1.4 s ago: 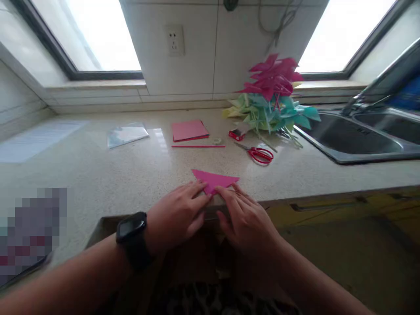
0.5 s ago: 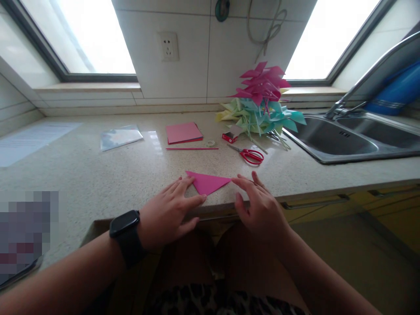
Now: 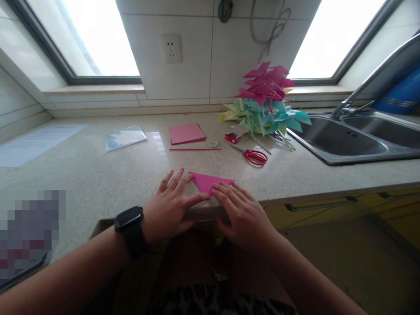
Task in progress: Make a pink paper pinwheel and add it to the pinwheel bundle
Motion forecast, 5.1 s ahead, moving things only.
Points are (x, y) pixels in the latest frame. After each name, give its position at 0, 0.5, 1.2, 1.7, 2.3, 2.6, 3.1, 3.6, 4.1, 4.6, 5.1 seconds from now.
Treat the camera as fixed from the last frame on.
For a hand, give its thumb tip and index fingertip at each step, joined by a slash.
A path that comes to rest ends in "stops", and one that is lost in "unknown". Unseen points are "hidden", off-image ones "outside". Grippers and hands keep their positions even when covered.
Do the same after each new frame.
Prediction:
folded pink paper: (209, 183) (214, 192) (216, 214) (205, 197) (201, 194) (200, 193) (199, 187) stops
red-handled scissors: (250, 156) (250, 156) (250, 156) (250, 156) (249, 155) (249, 153) (233, 180) (229, 184) (228, 184) (227, 183) (231, 180)
left hand: (195, 219)/(208, 196) (201, 210)/(202, 190) (206, 206)/(208, 211) (202, 192)/(205, 194) (201, 188)/(201, 195) (200, 187)/(200, 193) (197, 183)/(200, 184) stops
right hand: (217, 215)/(210, 192) (219, 208)/(214, 202) (223, 197)/(222, 202) (220, 183)/(219, 188) (252, 157)/(253, 159) (251, 159)/(251, 162) (225, 192)/(232, 189) (221, 196)/(231, 192) (221, 197)/(232, 192) (220, 198)/(231, 192) (222, 190)/(234, 191)

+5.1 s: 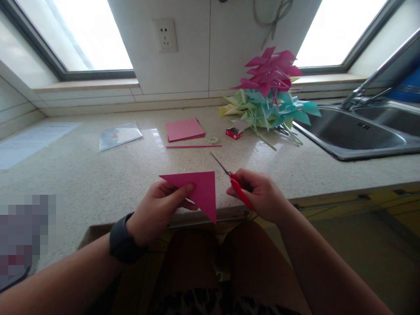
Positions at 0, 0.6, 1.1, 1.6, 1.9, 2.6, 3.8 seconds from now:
folded pink paper: (198, 189) (191, 203) (188, 200) (187, 204) (186, 196) (181, 186) (182, 175)
red-handled scissors: (234, 181) (235, 177) (236, 177) (231, 181) (234, 179) (235, 176) (225, 198)
left hand: (195, 186)/(198, 186) (191, 184)/(195, 187) (190, 186)/(198, 181) (191, 180)/(201, 189) (184, 173)/(197, 174) (190, 182)/(193, 164) (188, 178)/(191, 157)
right hand: (223, 192)/(236, 193) (227, 188)/(236, 189) (228, 190)/(235, 189) (224, 194)/(234, 192) (225, 190)/(235, 190) (228, 190)/(236, 190) (226, 202)/(226, 217)

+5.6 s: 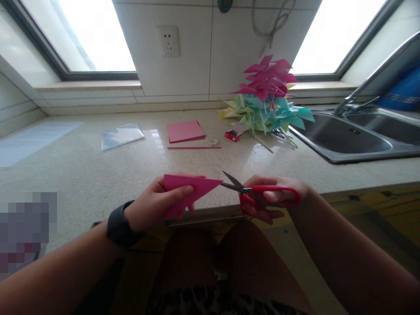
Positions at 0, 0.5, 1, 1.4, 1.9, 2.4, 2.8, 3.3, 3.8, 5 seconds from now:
folded pink paper: (185, 191) (188, 187) (188, 183) (189, 184) (189, 185) (190, 185) (189, 185) (189, 184) (190, 184) (195, 183)
red-handled scissors: (253, 192) (248, 186) (237, 180) (237, 181) (237, 182) (236, 183) (236, 183) (235, 182) stops
left hand: (195, 188)/(202, 182) (196, 193)/(211, 185) (194, 187)/(205, 186) (195, 188)/(207, 186) (195, 189)/(207, 188) (195, 188)/(208, 187) (195, 188)/(207, 187) (194, 187)/(206, 187) (194, 187)/(205, 187) (196, 186)/(204, 183)
right hand: (267, 196)/(254, 216) (262, 194)/(250, 203) (252, 188)/(244, 191) (255, 188)/(247, 190) (255, 187)/(248, 190) (253, 189)/(249, 190) (248, 189)/(251, 190) (247, 189)/(251, 189) (245, 189)/(251, 189) (244, 186)/(249, 189)

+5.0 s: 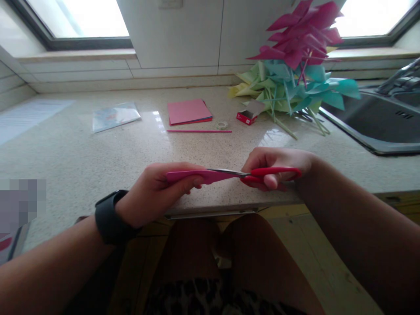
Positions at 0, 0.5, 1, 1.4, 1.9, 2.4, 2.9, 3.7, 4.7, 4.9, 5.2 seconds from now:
folded pink paper: (198, 176) (199, 176) (202, 176) (206, 178) (209, 178) (214, 181) (214, 180) (216, 182) (212, 180) (204, 169) (198, 170)
red-handled scissors: (251, 175) (249, 175) (251, 175) (251, 177) (250, 177) (250, 178) (248, 177) (248, 178) (252, 175) (255, 168) (254, 140)
left hand: (200, 181)/(210, 176) (200, 181)/(208, 179) (201, 177)/(208, 181) (205, 182)/(212, 185) (205, 182)/(211, 188) (210, 185)/(220, 185) (211, 183)/(215, 189) (211, 184)/(213, 192) (212, 183)/(224, 161) (208, 181)/(217, 157) (203, 189)/(209, 152)
right hand: (272, 186)/(272, 188) (269, 189)/(271, 187) (273, 187)/(272, 187) (273, 191)/(272, 188) (270, 194)/(270, 188) (270, 196)/(271, 188) (267, 195)/(270, 189) (265, 196)/(271, 190) (272, 197)/(269, 190) (271, 186)/(267, 184) (243, 150)/(241, 159)

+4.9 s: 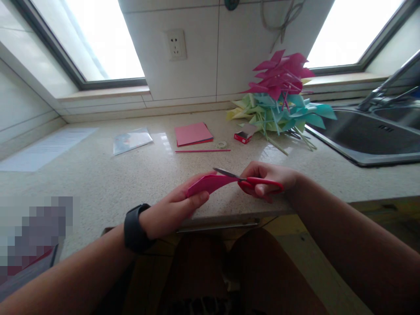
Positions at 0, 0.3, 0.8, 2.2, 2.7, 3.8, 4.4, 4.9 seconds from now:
folded pink paper: (208, 184) (203, 185) (209, 191) (211, 198) (208, 195) (200, 187) (216, 190) (206, 203)
red-handled scissors: (247, 182) (244, 161) (248, 173) (257, 173) (252, 177) (249, 179) (249, 177) (224, 189)
left hand: (211, 193)/(218, 175) (208, 199)/(211, 170) (209, 224)/(209, 168) (199, 183)/(199, 181) (198, 183)/(198, 181) (194, 178)/(190, 162) (204, 194)/(197, 160) (212, 210)/(223, 205)
right hand: (258, 195)/(260, 195) (235, 169)/(236, 175) (220, 188)/(230, 188) (230, 185)/(235, 184) (228, 188)/(230, 186) (221, 191)/(226, 185) (229, 183)/(229, 179) (220, 198)/(227, 200)

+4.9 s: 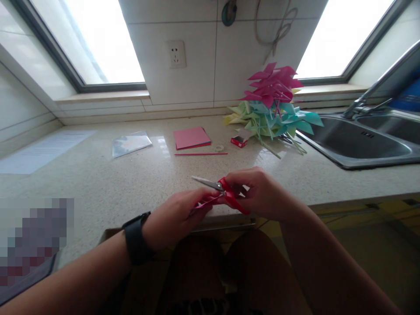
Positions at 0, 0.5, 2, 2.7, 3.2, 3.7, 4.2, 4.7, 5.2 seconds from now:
folded pink paper: (207, 202) (197, 195) (196, 194) (198, 192) (200, 193) stops
red-handled scissors: (223, 189) (266, 191) (262, 192) (261, 196) (261, 196) (261, 196) stops
left hand: (212, 209)/(222, 204) (203, 196)/(215, 205) (203, 189)/(209, 203) (205, 192)/(214, 187) (202, 188)/(205, 184) (199, 190)/(206, 190) (202, 191)/(209, 190) stops
right hand: (219, 198)/(225, 200) (287, 194)/(273, 211) (284, 193)/(271, 213) (288, 198)/(271, 213) (287, 196)/(272, 214) (288, 197)/(273, 214) (286, 196)/(275, 214) (284, 197)/(277, 212) (277, 203)/(276, 211)

